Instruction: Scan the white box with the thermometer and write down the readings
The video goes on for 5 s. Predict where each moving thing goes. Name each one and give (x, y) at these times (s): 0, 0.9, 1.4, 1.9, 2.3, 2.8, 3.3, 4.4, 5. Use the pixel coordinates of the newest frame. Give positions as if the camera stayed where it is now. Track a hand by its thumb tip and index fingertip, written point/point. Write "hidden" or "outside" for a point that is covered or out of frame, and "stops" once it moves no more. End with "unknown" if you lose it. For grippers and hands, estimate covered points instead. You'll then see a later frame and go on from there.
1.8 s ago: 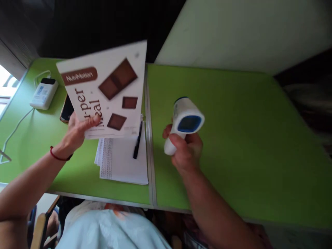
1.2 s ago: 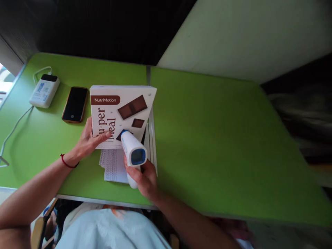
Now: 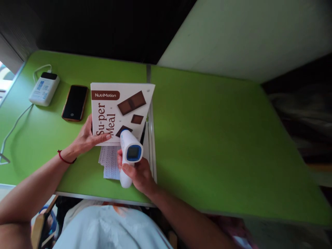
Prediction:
white Super Meal box: (121, 113) (120, 113) (121, 112) (121, 113) (121, 113) (132, 97) (141, 83) stops
white and blue infrared thermometer: (129, 153) (128, 153) (127, 153) (126, 154) (127, 154) (170, 128) (174, 130) (178, 134) (178, 134)
black pen: (143, 133) (143, 133) (143, 133) (143, 133) (143, 133) (143, 133) (143, 133) (156, 130) (150, 131)
right hand: (119, 165)/(120, 163) (116, 164)/(119, 163) (116, 163)/(118, 160) (114, 164)/(115, 161) (115, 164)/(117, 160) (164, 135)/(171, 126) (171, 134)/(170, 127) (133, 126)/(134, 125) (131, 125)/(132, 129)

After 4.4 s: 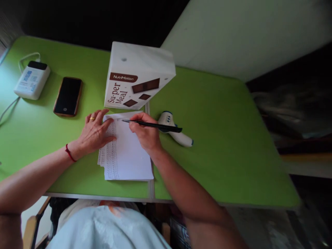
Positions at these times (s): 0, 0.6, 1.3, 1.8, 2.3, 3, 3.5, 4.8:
black pen: (153, 125) (146, 123) (139, 123) (137, 122) (138, 121) (138, 120) (137, 120) (135, 116)
left hand: (113, 138)/(111, 121) (116, 149)/(116, 135) (115, 149)/(114, 138) (114, 148)/(114, 138) (115, 149)/(115, 137) stops
right hand: (129, 121)/(131, 121) (127, 120)/(128, 125) stops

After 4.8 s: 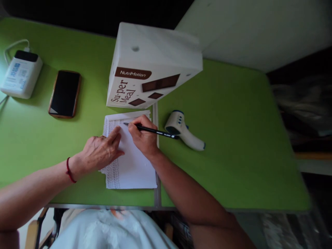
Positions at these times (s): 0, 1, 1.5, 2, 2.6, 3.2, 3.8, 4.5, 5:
white Super Meal box: (149, 67) (149, 67) (148, 71) (137, 92) (136, 94) (136, 94) (135, 93) (135, 94) (145, 71)
white and blue infrared thermometer: (183, 131) (183, 131) (176, 123) (161, 149) (141, 146) (141, 146) (142, 146) (149, 149) (177, 122)
black pen: (150, 130) (140, 175) (136, 187) stops
left hand: (118, 152)/(118, 137) (108, 121)/(107, 117) (123, 103)/(114, 78) (116, 113)/(104, 102) (119, 117)/(106, 105) (118, 118)/(109, 106) (119, 119)/(110, 106) (118, 118)/(109, 105) (120, 108)/(110, 89)
right hand: (131, 123)/(132, 128) (149, 141)/(141, 142) (168, 131)/(173, 127) (142, 155)/(134, 147) (127, 150)/(122, 146) (127, 150)/(124, 150) (127, 152)/(123, 149) (134, 153)/(125, 147) (172, 131)/(176, 121)

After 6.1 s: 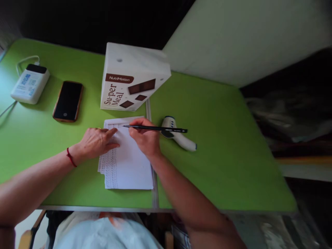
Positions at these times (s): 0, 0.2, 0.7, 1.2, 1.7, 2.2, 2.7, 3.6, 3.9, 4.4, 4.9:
black pen: (156, 128) (146, 134) (142, 132) (142, 133) (143, 134) (146, 134) stops
right hand: (130, 127)/(131, 127) (126, 129)/(128, 133) stops

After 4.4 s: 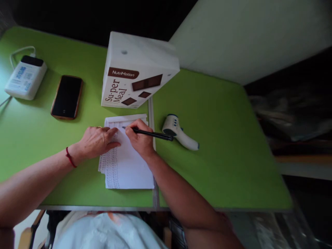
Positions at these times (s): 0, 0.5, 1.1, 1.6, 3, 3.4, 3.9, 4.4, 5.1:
white Super Meal box: (137, 71) (137, 71) (137, 71) (137, 71) (133, 75) (135, 77) (136, 79) stops
white and blue infrared thermometer: (178, 133) (178, 133) (178, 133) (178, 133) (159, 120) (138, 124) (140, 125) stops
black pen: (148, 133) (148, 133) (156, 149) (125, 147) (118, 144) stops
left hand: (117, 144)/(113, 132) (117, 144)/(112, 133) (117, 144)/(113, 133) (112, 127)/(110, 129) (116, 99)/(102, 90) (115, 101)/(104, 91) (115, 107)/(106, 91) stops
right hand: (128, 126)/(129, 132) (127, 126)/(129, 131) (141, 126)/(137, 124) (145, 147)/(141, 152) (147, 129)/(137, 123) (128, 126)/(126, 130) (128, 126)/(123, 127) (128, 126)/(124, 128) (128, 131)/(123, 124)

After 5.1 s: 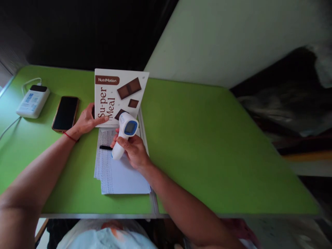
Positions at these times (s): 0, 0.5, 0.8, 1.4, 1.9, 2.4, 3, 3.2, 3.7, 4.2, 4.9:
white and blue infrared thermometer: (125, 133) (126, 133) (127, 133) (163, 127) (168, 133) stops
black pen: (107, 148) (107, 148) (107, 148) (107, 148) (107, 148) (168, 144) (137, 140) stops
left hand: (107, 120)/(101, 107) (108, 119)/(101, 106) (109, 118)/(101, 107) (108, 115)/(100, 102) (104, 115)/(94, 106) (110, 153)/(110, 142) (113, 160)/(112, 148) stops
right hand: (117, 138)/(116, 133) (117, 137)/(116, 134) (118, 138)/(118, 135) (157, 135)/(162, 129) (134, 145)/(135, 139) (134, 136)/(136, 136) (120, 136)/(121, 141) stops

